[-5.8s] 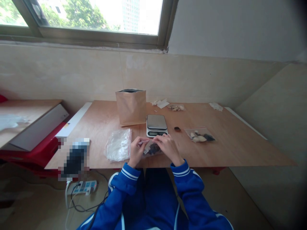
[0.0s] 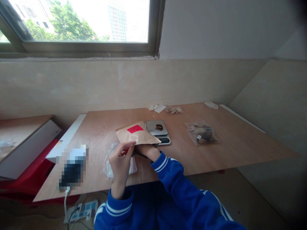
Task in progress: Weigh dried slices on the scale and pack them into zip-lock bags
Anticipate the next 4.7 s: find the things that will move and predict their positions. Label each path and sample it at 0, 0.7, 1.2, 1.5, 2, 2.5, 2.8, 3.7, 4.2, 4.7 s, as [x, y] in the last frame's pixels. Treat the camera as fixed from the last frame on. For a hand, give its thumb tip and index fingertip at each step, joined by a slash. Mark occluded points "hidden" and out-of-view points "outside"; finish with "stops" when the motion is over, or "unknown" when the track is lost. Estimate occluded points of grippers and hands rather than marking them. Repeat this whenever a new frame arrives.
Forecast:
brown kraft pouch with red label: [137, 135] [137, 133] [137, 132] [137, 133] [139, 136] [138, 135] [138, 135] [136, 130] [132, 126] [132, 127]
left hand: [133, 145]/[134, 143] [133, 142]/[134, 140] [133, 142]/[135, 139] [135, 143]/[137, 141] [141, 149]/[143, 147] [138, 148]/[141, 146] [136, 146]/[138, 144] [133, 134]/[134, 132] [128, 132]/[125, 132] [129, 134]/[126, 134]

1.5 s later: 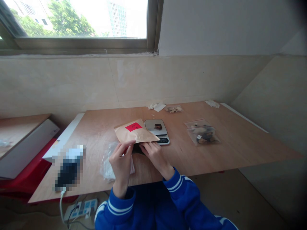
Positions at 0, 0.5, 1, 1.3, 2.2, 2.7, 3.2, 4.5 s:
brown kraft pouch with red label: [135, 133] [138, 136] [137, 135] [136, 135] [134, 129] [131, 125] stops
left hand: [132, 144]/[134, 142] [138, 150]/[140, 148] [135, 149]/[138, 147] [132, 147]/[135, 145] [130, 134]/[131, 132] [126, 132]/[123, 132] stops

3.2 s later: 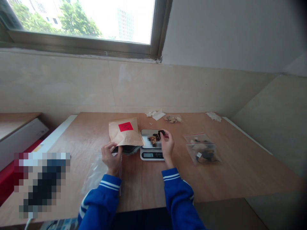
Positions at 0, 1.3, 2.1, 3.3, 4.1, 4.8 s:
left hand: [118, 145]/[115, 145] [119, 145]/[116, 145] [119, 143]/[120, 139] [118, 144]/[119, 141] [116, 143]/[116, 142] [116, 143]/[116, 141]
right hand: [162, 133]/[162, 130] [165, 135]/[162, 133] [123, 147]/[121, 143] [124, 146]/[119, 145] [149, 145]/[147, 147] [123, 151]/[120, 147]

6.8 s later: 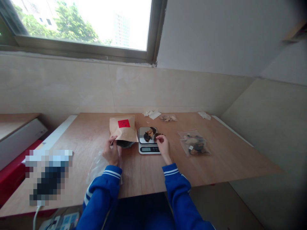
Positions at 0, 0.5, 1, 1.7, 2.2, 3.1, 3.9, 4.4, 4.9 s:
dark dried slice: [162, 136] [163, 136] [162, 136] [165, 141] [154, 142] hidden hidden hidden hidden
left hand: [115, 139]/[115, 138] [116, 139]/[116, 138] [113, 140]/[112, 139] [113, 139]/[113, 139] [113, 139]/[113, 138] [113, 139]/[113, 138] [116, 140]/[115, 143] [117, 141]/[115, 149] [115, 141]/[113, 148]
right hand: [158, 139]/[157, 139] [165, 138]/[162, 134] [164, 140]/[161, 133] [168, 140]/[165, 137] [157, 141]/[156, 140] [150, 144]/[146, 139] [121, 142]/[120, 141] [118, 142]/[114, 139] [122, 145]/[117, 144]

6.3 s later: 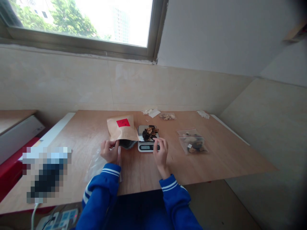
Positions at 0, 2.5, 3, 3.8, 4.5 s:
right hand: [155, 142]/[151, 140] [121, 141]/[118, 138] [120, 143]/[119, 138] [136, 150]/[134, 145] [149, 141]/[144, 136]

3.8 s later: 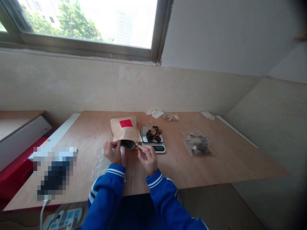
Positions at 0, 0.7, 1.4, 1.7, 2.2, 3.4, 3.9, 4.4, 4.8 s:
brown kraft pouch with red label: [126, 130] [125, 130] [126, 131] [126, 130] [126, 130] [121, 114] stops
tan dried slice with dark rim: hidden hidden [167, 141] [168, 141] [168, 140] [173, 141] [176, 142] stops
left hand: [118, 139]/[117, 145] [119, 140]/[118, 145] [119, 140]/[117, 145] [120, 140]/[118, 146] [118, 139]/[116, 145] [116, 139]/[115, 142] [123, 159]/[122, 163] [141, 153]/[140, 162] [143, 156]/[143, 163]
right hand: [141, 151]/[139, 146] [153, 142]/[148, 137] [168, 142]/[168, 142] [170, 144]/[167, 140] [168, 144]/[166, 143] [173, 145]/[171, 143] [173, 146]/[171, 144] [142, 154]/[141, 159] [144, 155]/[141, 161]

